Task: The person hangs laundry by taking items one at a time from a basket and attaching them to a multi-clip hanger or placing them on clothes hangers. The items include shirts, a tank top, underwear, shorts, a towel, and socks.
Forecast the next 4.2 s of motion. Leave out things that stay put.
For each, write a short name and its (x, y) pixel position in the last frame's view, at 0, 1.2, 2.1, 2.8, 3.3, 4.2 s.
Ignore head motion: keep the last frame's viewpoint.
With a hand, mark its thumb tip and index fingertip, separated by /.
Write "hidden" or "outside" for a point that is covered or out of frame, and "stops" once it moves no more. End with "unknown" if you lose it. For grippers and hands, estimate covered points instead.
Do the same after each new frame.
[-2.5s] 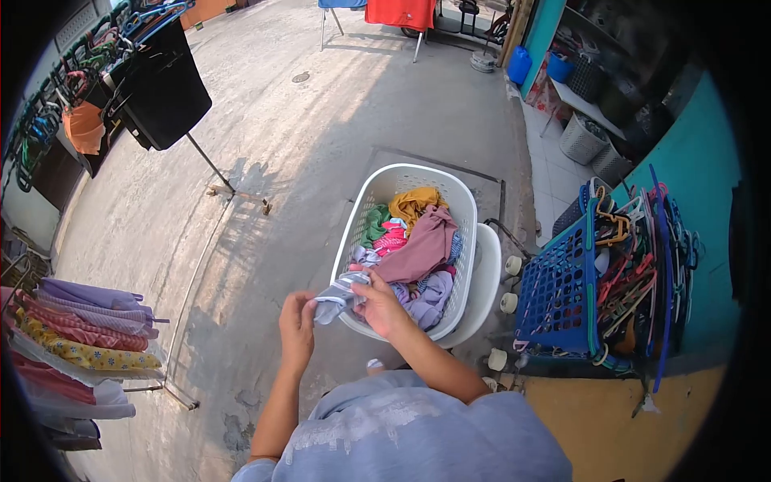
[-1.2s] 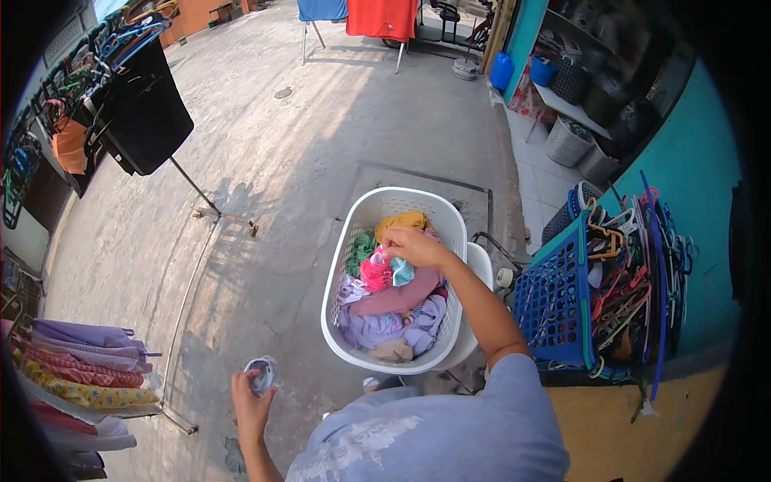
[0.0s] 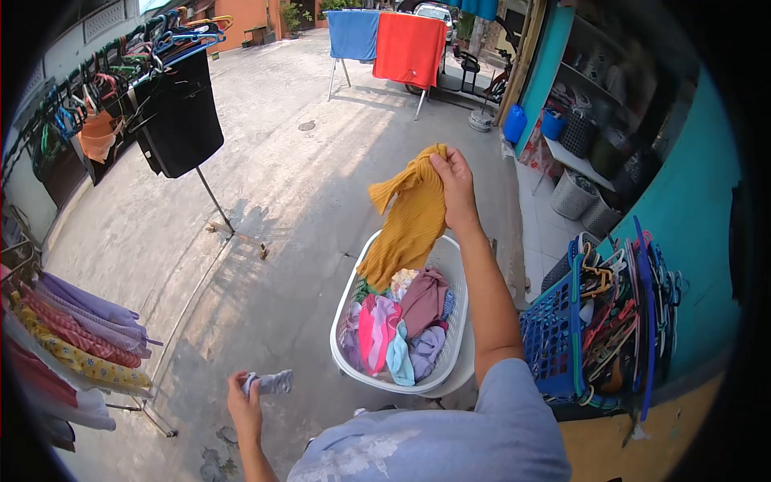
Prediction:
grey striped sock: (270, 383) (179, 450) hidden (29, 357) hidden hidden
mustard yellow ribbed garment: (407, 219) (183, 407) (91, 445) (64, 371) stops
left hand: (255, 385)/(244, 376) (143, 409)/(145, 399) unknown
right hand: (418, 170)/(416, 170) (157, 395)/(156, 392) unknown

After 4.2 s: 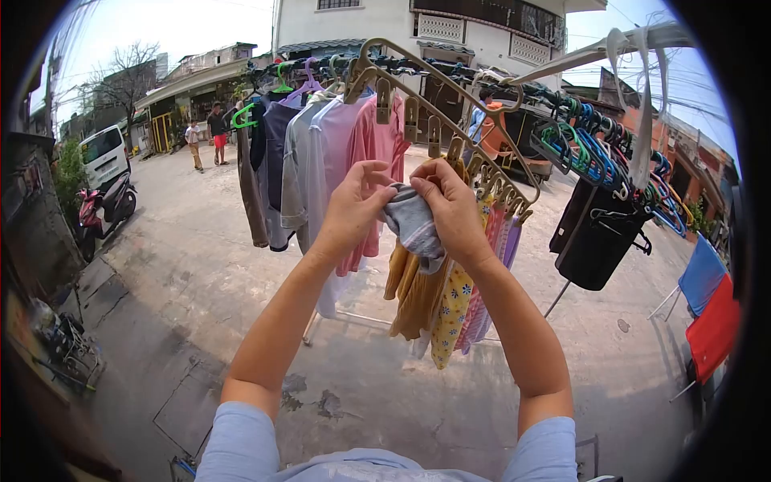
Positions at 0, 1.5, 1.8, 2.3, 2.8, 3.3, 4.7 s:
grey striped sock: (413, 224) (426, 205) (430, 205) (413, 207) (430, 209) stops
tan multi-clip hanger: (443, 120) (434, 93) (431, 92) (462, 129) hidden hidden (454, 122)
left hand: (393, 184)/(387, 168) (419, 156)/(416, 155) (420, 149)/(419, 150) (422, 187)/(421, 170) (388, 254)/(387, 245) (573, 474)/(582, 451) (498, 465)/(501, 456)
right hand: (413, 182)/(415, 179) (426, 121)/(425, 100) (426, 119)/(427, 100) (462, 169)/(479, 144) (506, 464)/(506, 460) outside (587, 463)/(590, 443)

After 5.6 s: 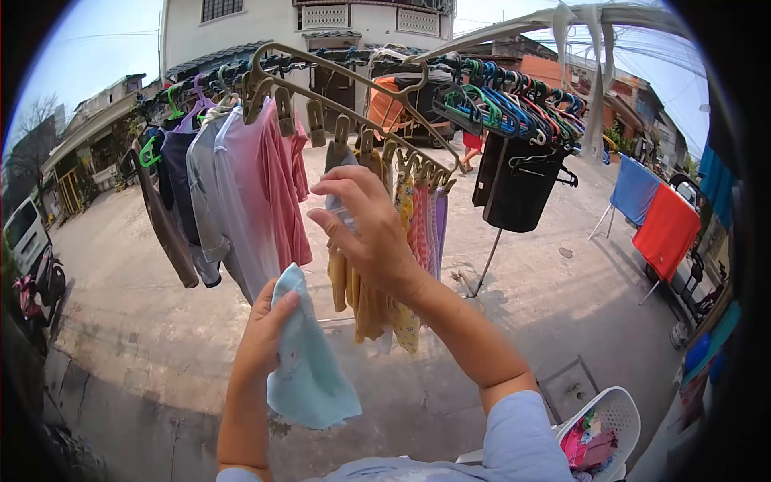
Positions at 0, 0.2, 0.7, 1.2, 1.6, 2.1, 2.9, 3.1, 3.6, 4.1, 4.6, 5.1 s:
light blue small towel: (304, 355) (290, 320) (293, 245) (304, 252) (306, 256) (313, 280) stops
beige sock: outside outside outside outside outside outside outside outside outside (533, 480) (554, 440) (411, 414)
pink and white tank top: (573, 442) (573, 442) (573, 442) (573, 442) (573, 442) (573, 442) (573, 442) (573, 442) (611, 426) (600, 437) stops
tan multi-clip hanger: (359, 106) (359, 106) (330, 82) (331, 89) (349, 108) (373, 138) stops
left hand: (291, 293)/(294, 282) (275, 240)/(280, 233) (277, 148)/(281, 145) (285, 152)/(292, 146) (290, 143)/(293, 131) (258, 267)/(249, 245) (554, 436)/(558, 430) (581, 454)/(587, 449) (563, 465)/(564, 461) (567, 470)/(568, 465) (559, 455)/(561, 436) (405, 408)/(408, 394)
right hand: (315, 221)/(319, 195) (332, 133)/(346, 95) (296, 112)/(294, 103) (297, 119)/(303, 104) (304, 125)/(316, 98) (510, 348)/(508, 340) (608, 481)/(608, 479) (592, 465)/(595, 460) (635, 414)/(634, 413) (542, 480)/(539, 478) (572, 444)/(572, 442) (439, 393)/(430, 392)

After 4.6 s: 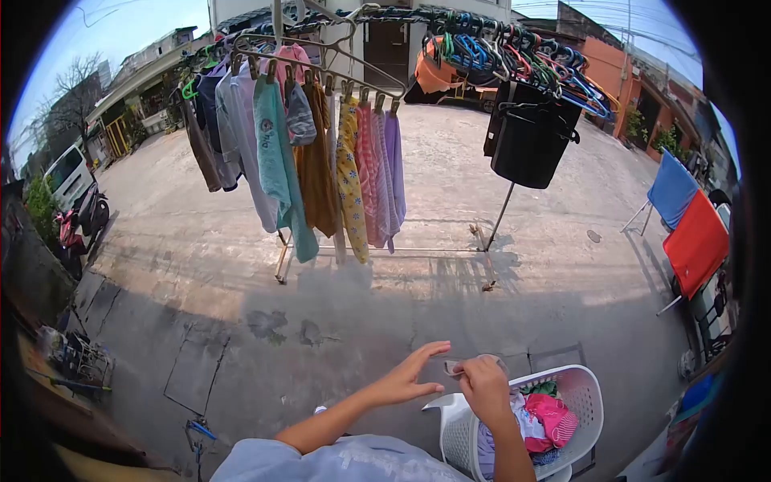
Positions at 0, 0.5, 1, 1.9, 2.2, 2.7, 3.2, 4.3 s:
beige sock: (455, 369) (284, 248) (265, 168) (294, 125) (301, 131) (307, 134) (302, 128) (297, 124)
left hand: (440, 376)/(447, 352) (291, 242)/(296, 233) (276, 146)/(281, 142) (286, 94)/(286, 92) (293, 97)/(292, 96) (290, 96)/(293, 99) (285, 94)/(289, 94) (279, 90)/(294, 86)
right hand: (465, 376)/(463, 371) (313, 235)/(306, 230) (286, 121)/(282, 106) (290, 79)/(291, 74) (296, 79)/(297, 72) (297, 80)/(298, 71) (297, 82)/(298, 73) (288, 80)/(291, 74)

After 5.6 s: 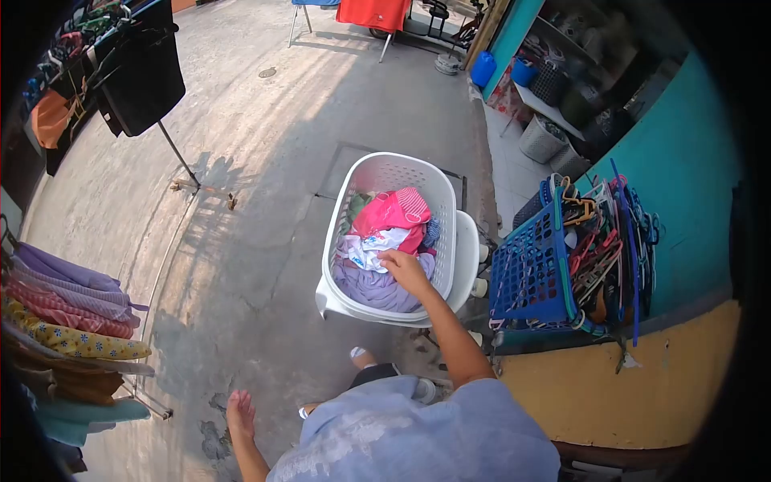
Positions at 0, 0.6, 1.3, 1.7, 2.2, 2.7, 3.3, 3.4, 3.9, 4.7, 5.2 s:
pink and white tank top: (385, 229) (402, 214) (320, 105) outside outside (396, 404) (436, 384) (441, 375) (385, 409) (234, 411) (169, 373)
left hand: (235, 396)/(236, 388) (321, 319)/(316, 311) (262, 391)/(254, 376) unknown
right hand: (381, 266)/(378, 260) (368, 217)/(371, 211) unknown

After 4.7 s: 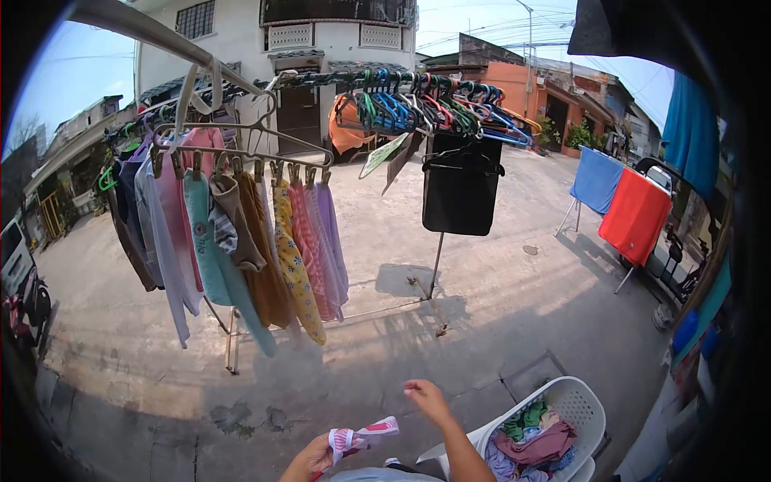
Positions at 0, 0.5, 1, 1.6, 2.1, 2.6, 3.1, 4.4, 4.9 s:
pink and white tank top: (355, 441) (340, 392) (295, 372) (297, 372) (327, 364) (359, 342) (396, 336) (381, 324) (373, 311)
black clothes hanger: hidden hidden (332, 104) (345, 110) (371, 108) (448, 292) (421, 320) (382, 307) (385, 303)
left hand: (339, 433)/(349, 431) (347, 384)/(347, 376) (311, 363)/(313, 358) (310, 366)/(309, 362) (340, 353)/(339, 348) (367, 336)/(368, 329) (387, 321)/(394, 314) (346, 313)/(348, 305) (363, 301)/(365, 296)
right hand: (409, 392)/(407, 385) (505, 244)/(451, 266) (340, 104)/(343, 97) (363, 108)/(364, 103) (389, 109)/(389, 107) (482, 299)/(478, 292) (448, 308)/(448, 299) (429, 323)/(421, 316) (410, 303)/(411, 296)

